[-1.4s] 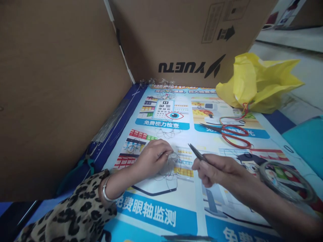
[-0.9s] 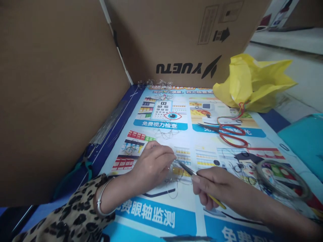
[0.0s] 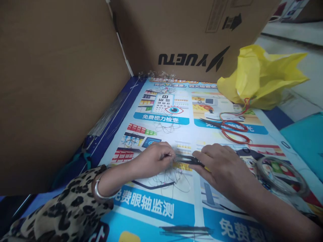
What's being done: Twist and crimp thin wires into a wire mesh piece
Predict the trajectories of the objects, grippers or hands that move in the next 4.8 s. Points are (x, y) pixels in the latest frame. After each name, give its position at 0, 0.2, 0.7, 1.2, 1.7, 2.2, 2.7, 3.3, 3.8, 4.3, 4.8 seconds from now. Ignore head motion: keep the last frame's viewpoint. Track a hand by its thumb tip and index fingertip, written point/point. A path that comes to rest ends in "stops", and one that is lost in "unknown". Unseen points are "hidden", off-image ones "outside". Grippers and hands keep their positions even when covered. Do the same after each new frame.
yellow-handled needle-nose pliers: (195, 161) (193, 162) (192, 163) (192, 166) (190, 163) (187, 160) (186, 159) (205, 159) (193, 173) stops
thin wire mesh piece: (172, 174) (171, 175) (171, 176) (169, 177) (167, 179) (168, 175) (167, 174) (168, 167) (171, 172) (170, 174) (169, 175)
left hand: (170, 157)/(176, 163) (170, 158)/(175, 163) (172, 159)/(172, 163) (172, 161)/(173, 162) (172, 162)/(173, 166) (170, 159)/(172, 163) (168, 158)/(171, 162) (166, 148)/(173, 151) (172, 155)/(181, 156) (171, 157)/(180, 157) (171, 158)/(181, 159)
right hand: (194, 166)/(196, 161) (193, 166)/(196, 161) (186, 165)/(194, 167) (186, 167)/(193, 171) (196, 161)/(197, 164) (198, 157)/(196, 161) (199, 154)/(196, 159) (199, 163)/(197, 167) (194, 174)/(197, 195) (194, 174)/(199, 196) (189, 171)/(200, 193)

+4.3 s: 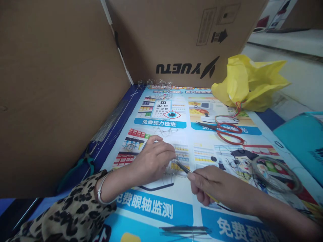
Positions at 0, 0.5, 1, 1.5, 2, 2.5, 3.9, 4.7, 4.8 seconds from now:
yellow-handled needle-nose pliers: (189, 173) (187, 172) (193, 161) (187, 162) (184, 162) (185, 162) (186, 166) (187, 168) (187, 169)
thin wire mesh piece: (167, 173) (167, 175) (166, 175) (166, 178) (165, 179) stops
left hand: (168, 158)/(177, 158) (168, 159)/(177, 159) (169, 157)/(171, 162) (168, 162)/(171, 167) (168, 164)/(170, 168) (168, 162)/(170, 165) (168, 165)/(169, 168) stops
right hand: (189, 172)/(195, 195) (185, 170)/(196, 192) (190, 167)/(196, 165) (188, 165)/(192, 160) (190, 157)/(191, 160) (191, 160)/(191, 162) (193, 164)/(192, 167) (184, 170)/(193, 174) (183, 171)/(193, 176)

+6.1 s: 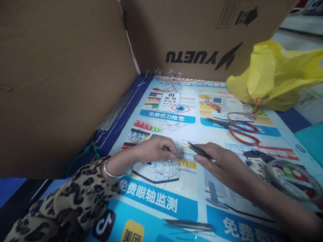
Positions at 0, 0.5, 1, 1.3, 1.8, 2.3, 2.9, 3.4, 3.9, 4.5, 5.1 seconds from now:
yellow-handled needle-nose pliers: (202, 153) (196, 158) (192, 159) (193, 159) (196, 156) (190, 159) (207, 151) (196, 165) (196, 163) (194, 169) (197, 158)
thin wire mesh piece: (168, 170) (165, 170) (167, 171) (168, 170) (171, 166) (173, 168) (169, 156) (175, 157) (176, 159) (170, 165) (168, 172)
left hand: (176, 158)/(175, 158) (175, 157)/(177, 160) (176, 158)/(177, 159) (176, 157)/(178, 155) (178, 146)/(177, 149) (178, 148)/(181, 150) (172, 141)/(176, 140) (176, 148)/(180, 146) (177, 150)/(182, 149) (177, 145)/(178, 150) (181, 148)/(177, 157)
right hand: (195, 156)/(191, 152) (194, 163)/(193, 154) (187, 163)/(191, 160) (188, 162)/(192, 163) (187, 163)/(185, 151) (184, 166)/(183, 153) (197, 153)/(199, 167) (191, 166)/(193, 186) (189, 164)/(194, 184) (187, 173)/(196, 186) (198, 156)/(203, 160)

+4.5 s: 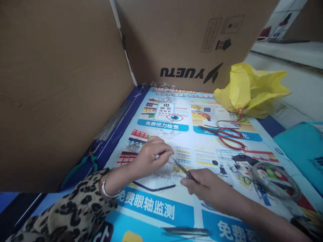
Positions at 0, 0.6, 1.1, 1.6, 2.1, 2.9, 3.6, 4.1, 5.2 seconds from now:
yellow-handled needle-nose pliers: (189, 175) (191, 164) (189, 166) (188, 166) (188, 163) (188, 164) (192, 172) (198, 160) (192, 161)
thin wire mesh piece: (166, 171) (165, 178) (162, 180) (161, 179) (162, 178) (162, 177) (164, 180) (166, 172) (181, 180)
left hand: (172, 152)/(173, 156) (175, 155)/(172, 163) (176, 163)/(170, 169) (176, 161)/(172, 167) (174, 158)/(170, 165) (175, 157)/(170, 164) (177, 167)/(174, 170) (170, 150)/(169, 157) (177, 159)/(174, 164)
right hand: (182, 178)/(191, 191) (192, 162)/(197, 165) (194, 160)/(199, 167) (195, 159)/(198, 166) (192, 156)/(195, 160) (192, 158)/(195, 164) (186, 178)/(198, 183) (189, 165)/(196, 171) (185, 169)/(180, 165)

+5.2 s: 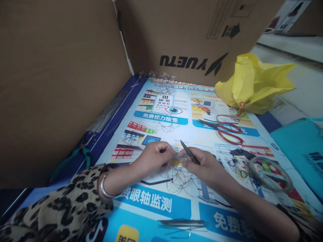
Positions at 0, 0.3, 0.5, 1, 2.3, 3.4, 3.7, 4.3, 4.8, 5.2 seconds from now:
yellow-handled needle-nose pliers: (191, 155) (191, 155) (191, 155) (191, 155) (196, 155) (192, 163) (191, 166) (185, 169) stops
thin wire mesh piece: (179, 174) (180, 176) (180, 176) (181, 178) (175, 169) (168, 174) (169, 175) (164, 179) stops
left hand: (176, 152)/(173, 158) (176, 154)/(173, 159) (174, 154)/(173, 160) (176, 155)/(175, 162) (175, 153)/(175, 156) (175, 157)/(176, 160) (174, 160)/(177, 162) (175, 166)/(175, 173) (175, 167)/(175, 174) (174, 167)/(174, 172)
right hand: (184, 162)/(179, 159) (184, 162)/(179, 158) (184, 161)/(180, 159) (183, 161)/(181, 161) (191, 160)/(182, 153) (188, 168)/(184, 167) (187, 171)/(185, 171) (185, 171)/(184, 172) (184, 172)/(185, 172) (183, 170)/(185, 170)

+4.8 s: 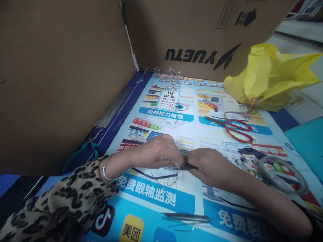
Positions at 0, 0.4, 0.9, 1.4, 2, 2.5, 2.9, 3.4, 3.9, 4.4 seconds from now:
yellow-handled needle-nose pliers: (189, 166) (189, 164) (195, 148) (195, 150) (197, 152) (195, 154) (191, 161) (240, 136) (196, 139) (195, 141)
thin wire mesh piece: (167, 174) (167, 173) (174, 162) (177, 167) (175, 167) (175, 168) (171, 171) (169, 155) (170, 155) (168, 157)
left hand: (180, 163)/(180, 170) (179, 162)/(179, 168) (173, 142)/(174, 146) (176, 144)/(172, 150) (177, 147)/(177, 150) (178, 149)/(178, 153) (180, 156)/(179, 161) (169, 134)/(167, 139) (170, 135)/(169, 140) (170, 138)/(169, 143)
right hand: (188, 169)/(189, 168) (188, 166)/(189, 167) (186, 154)/(183, 150) (185, 155)/(182, 155) (192, 157)/(186, 154) (193, 157)/(193, 160) (191, 163)/(188, 164) (222, 136)/(220, 143) (189, 144)/(185, 140) (190, 143)/(193, 136)

